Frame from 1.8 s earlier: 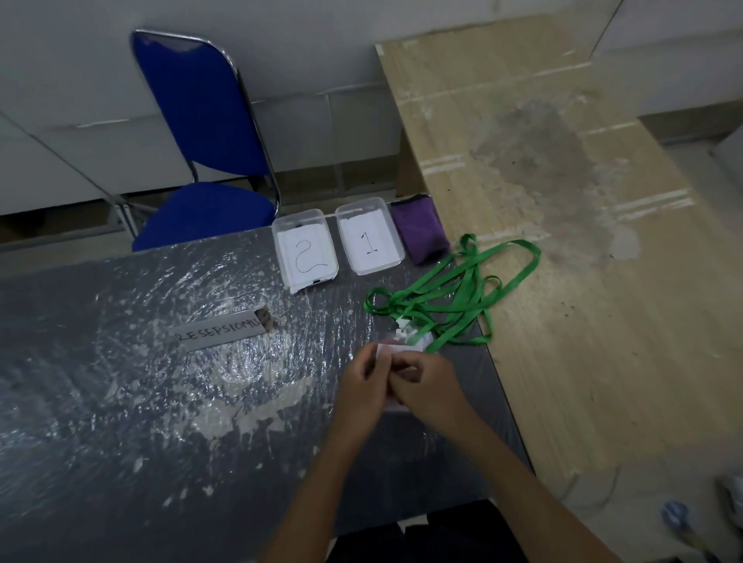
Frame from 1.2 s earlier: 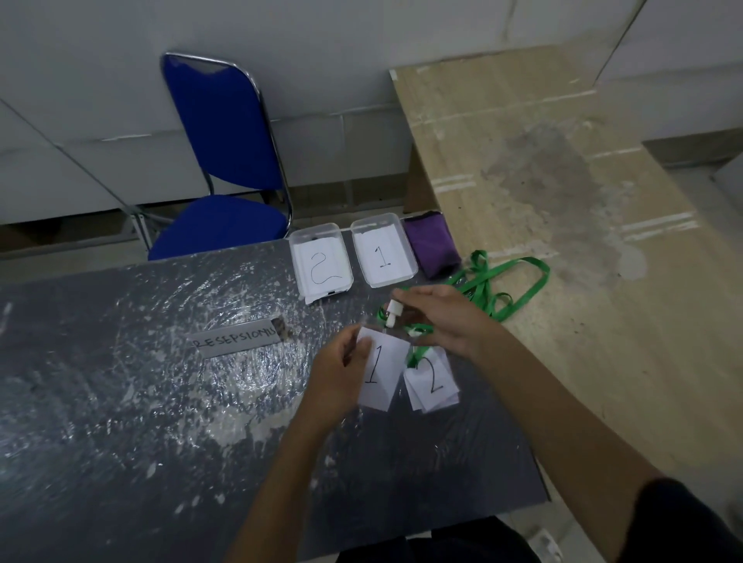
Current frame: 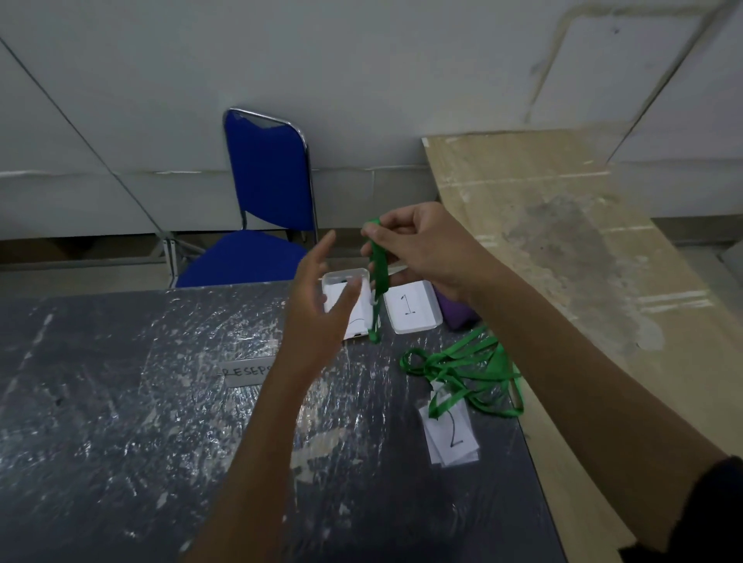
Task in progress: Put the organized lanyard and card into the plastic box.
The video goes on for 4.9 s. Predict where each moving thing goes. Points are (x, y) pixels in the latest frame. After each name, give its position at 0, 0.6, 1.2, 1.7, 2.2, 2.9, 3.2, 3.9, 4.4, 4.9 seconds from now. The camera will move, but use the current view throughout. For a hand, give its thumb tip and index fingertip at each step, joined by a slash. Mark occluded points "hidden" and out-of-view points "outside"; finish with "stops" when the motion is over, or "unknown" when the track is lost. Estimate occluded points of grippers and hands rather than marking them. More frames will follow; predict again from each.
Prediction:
card marked 1 with green lanyard: (362, 311) (396, 358) (380, 402) (368, 360) (361, 298) (345, 256) (351, 303) (369, 266) (416, 203) (408, 296)
left hand: (359, 272)/(339, 231) (392, 310)/(395, 312) (374, 325)/(392, 324) (362, 292)/(371, 277) (363, 239)/(366, 235) (336, 220)/(340, 209) (343, 270)/(343, 269) (364, 224)/(366, 217) (412, 161)/(411, 145) (413, 266)/(410, 261)
right hand: (367, 228)/(369, 231) (403, 213)/(401, 215) (369, 297)/(370, 301) (363, 287)/(350, 306) (366, 266)/(360, 265) (350, 233)/(347, 231) (354, 276)/(356, 282) (376, 240)/(375, 249) (426, 177)/(429, 181) (418, 279)/(419, 284)

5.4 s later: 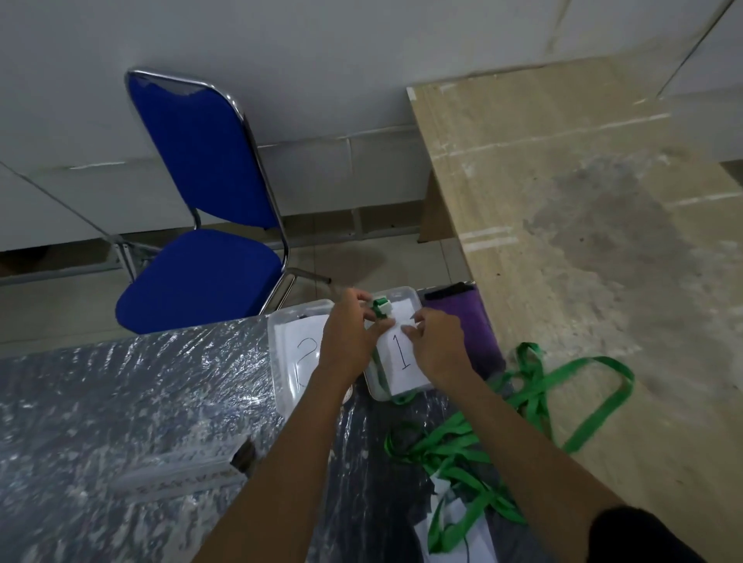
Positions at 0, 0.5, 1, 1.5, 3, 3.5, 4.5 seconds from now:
card marked 2 with green lanyard: (461, 539) (461, 539) (461, 539) (461, 539) outside outside outside
left hand: (395, 320)/(373, 303) (390, 310)/(381, 297) (389, 327)/(387, 308) (395, 393)/(400, 375) (434, 546)/(434, 538) outside/(442, 543) (399, 562)/(393, 556)
right hand: (405, 325)/(415, 314) (403, 326)/(412, 297) (410, 355)/(410, 331) (457, 395)/(450, 380) outside/(505, 545) (462, 560)/(445, 545) outside

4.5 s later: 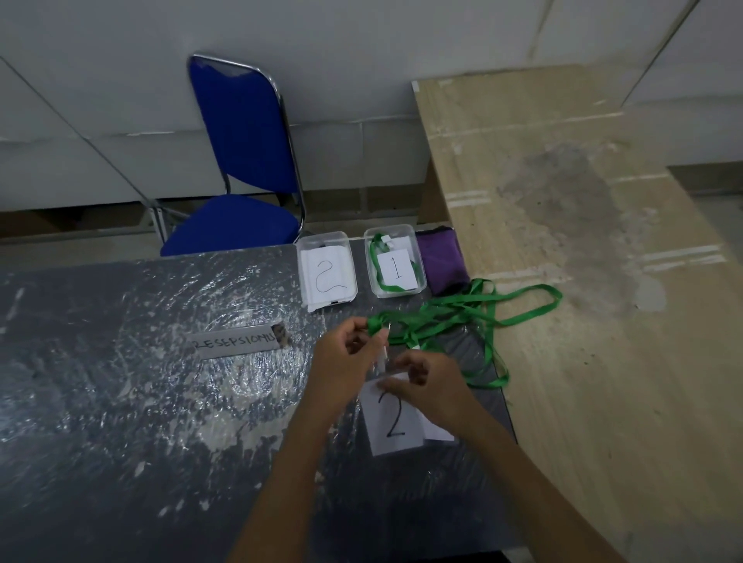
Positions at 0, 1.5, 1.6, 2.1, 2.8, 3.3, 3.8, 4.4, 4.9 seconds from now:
card marked 2 with green lanyard: (391, 414) (326, 290) (322, 281) (310, 267) (323, 281) (328, 276) (330, 270) (330, 277) (329, 277)
left hand: (385, 330)/(382, 332) (287, 150)/(294, 130) (289, 159)/(297, 141) (283, 179)/(299, 165) (305, 190)/(320, 179) (308, 206)/(317, 203) (314, 228)/(314, 225) (298, 230)/(302, 221) (311, 256)/(314, 247)
right hand: (378, 380)/(387, 373) (311, 253)/(303, 241) (306, 253)/(304, 240) (306, 240)/(306, 217) (326, 248)/(325, 250) (324, 240)/(329, 246) (326, 239)/(325, 233) (327, 249)/(328, 253) (325, 244)/(329, 245)

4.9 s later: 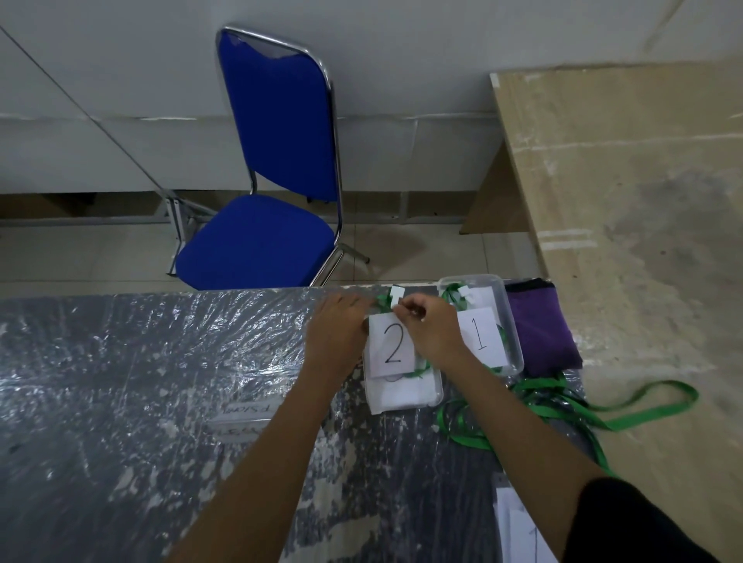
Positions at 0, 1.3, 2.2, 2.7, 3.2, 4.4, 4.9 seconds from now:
card marked 2 with green lanyard: (392, 344) (384, 347) (387, 329) stops
card marked 1 with green lanyard: (529, 540) (529, 540) (529, 540) (528, 547) (527, 550) outside outside
left hand: (371, 317)/(376, 305) (366, 319)/(358, 316) (447, 467)/(446, 442) (542, 538)/(525, 510) (539, 533)/(530, 516) outside/(553, 557) outside/(459, 547)
right hand: (394, 306)/(397, 304) (399, 409)/(408, 385) (526, 448)/(528, 433) (554, 535)/(569, 527) (587, 532)/(581, 525) (555, 440)/(533, 458) (568, 296)/(524, 320)

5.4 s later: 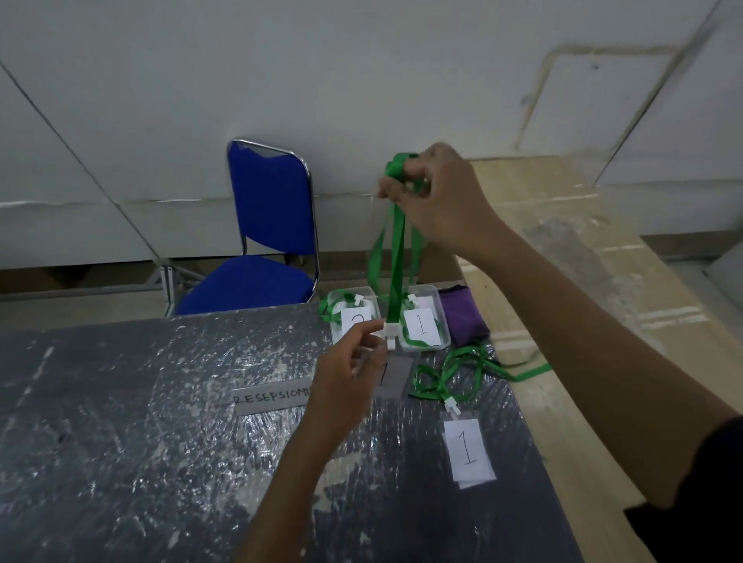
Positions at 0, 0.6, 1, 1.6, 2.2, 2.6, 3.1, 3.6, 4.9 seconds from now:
card marked 1 with green lanyard: (388, 375) (421, 313) (439, 288) (466, 265) (442, 261) (427, 305) (422, 308) (428, 312) (430, 319)
left hand: (382, 344)/(389, 326) (406, 293)/(414, 282) (426, 249)/(418, 253) (453, 234)/(434, 234) (433, 245)/(436, 258) (417, 292)/(415, 312) (407, 294)/(400, 299) (413, 296)/(406, 303) (454, 420)/(446, 418)
right hand: (382, 179)/(383, 184) (415, 173)/(409, 190) (418, 228)/(408, 248) (456, 259)/(448, 256) (435, 252)/(428, 249) (437, 294)/(426, 314) (433, 301)/(432, 312) (433, 316)/(441, 321) (474, 419)/(479, 428)

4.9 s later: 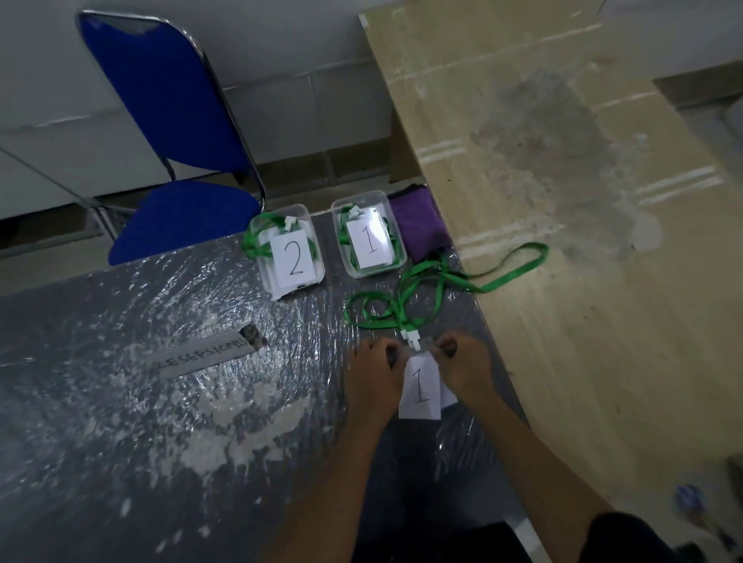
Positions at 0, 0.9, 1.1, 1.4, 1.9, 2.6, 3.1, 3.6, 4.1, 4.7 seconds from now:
card marked 1 with green lanyard: (419, 387) (369, 391) (362, 382) (315, 379) (268, 303) (268, 243) (293, 100) (355, 179) (367, 241) (365, 241)
left hand: (408, 351)/(399, 348) (350, 340)/(353, 326) (328, 335)/(339, 311) (275, 297)/(291, 280) (213, 238)/(213, 216) (235, 161)/(229, 149) (297, 120)/(309, 117) (355, 189)/(351, 176) (359, 229)/(342, 225) (365, 251)/(338, 218)
right hand: (431, 346)/(437, 354) (357, 277)/(350, 274) (323, 256)/(334, 234) (307, 221)/(293, 213) (237, 167)/(241, 171) (258, 187)/(250, 163) (274, 24)/(271, 3) (347, 132)/(347, 124) (373, 223)/(371, 202) (374, 258)/(371, 221)

